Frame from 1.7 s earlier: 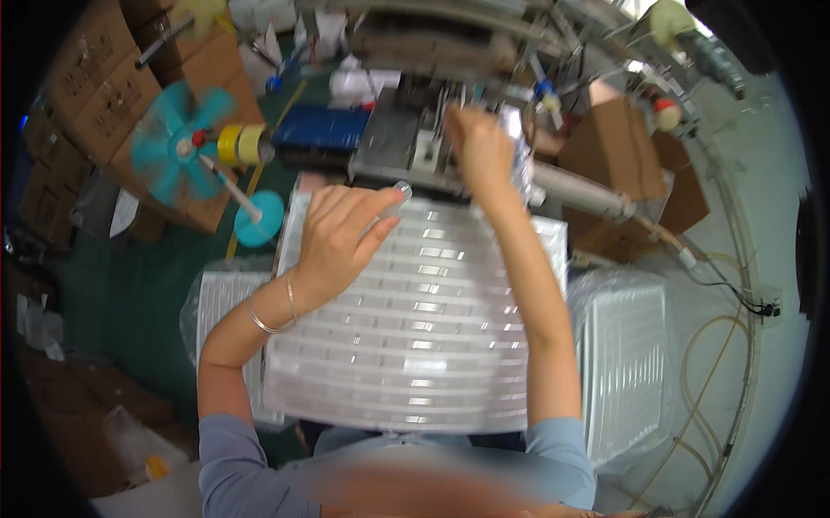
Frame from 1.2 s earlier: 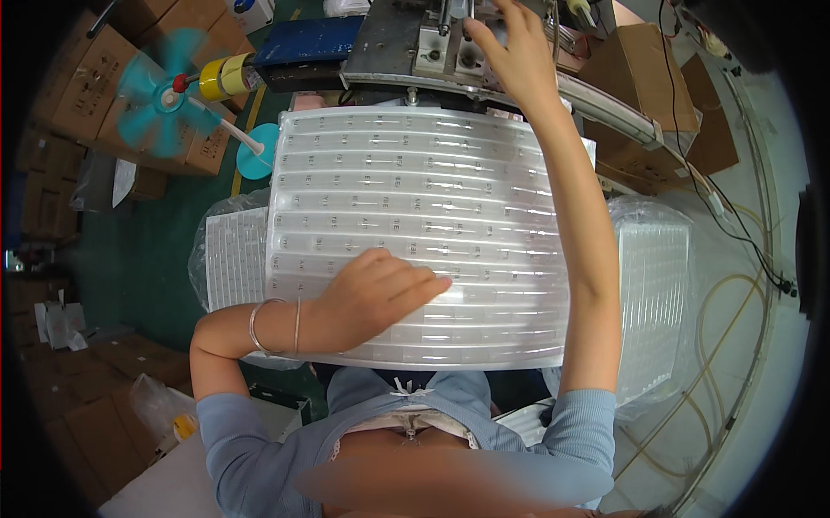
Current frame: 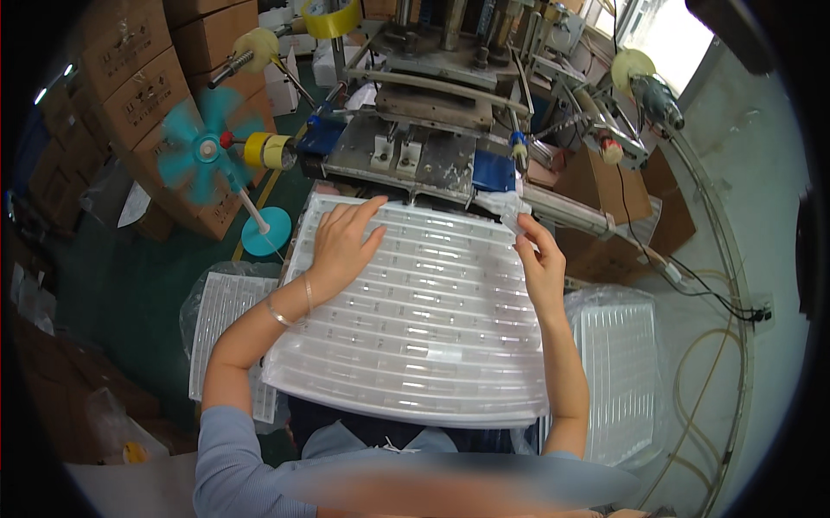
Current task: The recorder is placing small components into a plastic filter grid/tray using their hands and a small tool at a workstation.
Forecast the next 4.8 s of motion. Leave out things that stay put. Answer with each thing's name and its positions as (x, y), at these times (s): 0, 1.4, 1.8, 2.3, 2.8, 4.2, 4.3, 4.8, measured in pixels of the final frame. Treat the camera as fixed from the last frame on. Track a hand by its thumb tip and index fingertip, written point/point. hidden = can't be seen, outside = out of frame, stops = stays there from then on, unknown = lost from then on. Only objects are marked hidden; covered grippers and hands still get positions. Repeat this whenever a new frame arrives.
clear plastic tube: hidden (439, 306) (466, 342) hidden hidden hidden hidden hidden
clear plastic tube: (514, 220) (433, 146) (433, 146) (433, 146) (455, 124) hidden hidden hidden
clear plastic tube: hidden hidden (479, 348) (552, 281) (492, 172) hidden hidden (417, 124)
clear plastic tube: hidden hidden hidden hidden hidden (502, 336) (540, 304) (535, 224)
left hand: (383, 233)/(383, 202) (443, 276)/(395, 302) (446, 350)/(465, 335) (430, 342)/(432, 322) (461, 150)/(455, 136) (444, 338)/(447, 333) (431, 319)/(440, 313) (422, 160)/(424, 144)
right hand: (517, 238)/(518, 220) (499, 316)/(500, 307) (482, 356)/(482, 340) (548, 288)/(555, 284) (484, 177)/(489, 160) (504, 343)/(502, 331) (534, 308)/(539, 295) (532, 232)/(533, 218)

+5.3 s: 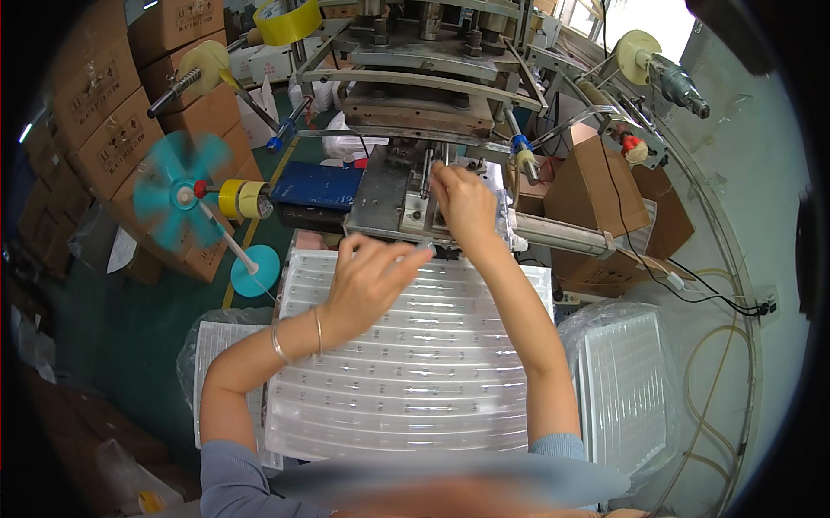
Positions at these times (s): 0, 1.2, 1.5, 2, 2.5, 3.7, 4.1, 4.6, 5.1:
clear plastic tube: (425, 249) (483, 385) hidden hidden hidden hidden hidden hidden hidden
clear plastic tube: (437, 170) hidden hidden (430, 160) (409, 292) hidden hidden hidden hidden
clear plastic tube: hidden (511, 387) (553, 338) (502, 203) (441, 171) hidden (410, 162) (405, 232) (520, 348)
clear plastic tube: hidden hidden hidden hidden hidden (601, 306) (520, 236) (436, 169) (443, 165)
left hand: (411, 277)/(426, 258) (470, 397)/(481, 385) (417, 302)/(425, 284) (440, 181)/(439, 166) (397, 312)/(413, 283) (457, 370)/(467, 355) (433, 189)/(423, 166) (399, 245)/(400, 220) (500, 365)/(519, 345)
right hand: (431, 183)/(435, 169) (519, 395)/(515, 389) (545, 350)/(552, 333) (490, 224)/(493, 205) (434, 184)/(442, 166) (599, 312)/(602, 303) (521, 247)/(522, 229) (434, 177)/(439, 168) (553, 254)/(563, 236)

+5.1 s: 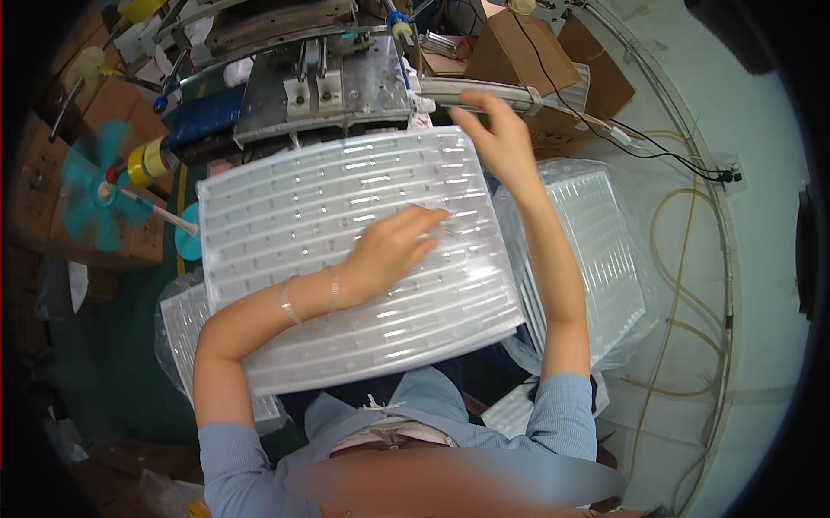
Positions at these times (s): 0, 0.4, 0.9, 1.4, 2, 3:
clear plastic tube: (311, 56) (302, 58) (291, 62) (280, 66) (207, 208) (229, 346)
clear plastic tube: hidden hidden hidden (380, 126) (319, 61) hidden
left hand: (428, 247)/(442, 220) (467, 283)/(464, 274) (170, 249)/(166, 231) (314, 94)/(300, 71) (217, 212)/(209, 190) (236, 357)/(235, 340)
right hand: (456, 114)/(466, 95) (472, 190)/(470, 177) (269, 333)/(242, 334) (380, 137)/(390, 127) (321, 66)/(323, 59) (253, 358)/(232, 355)

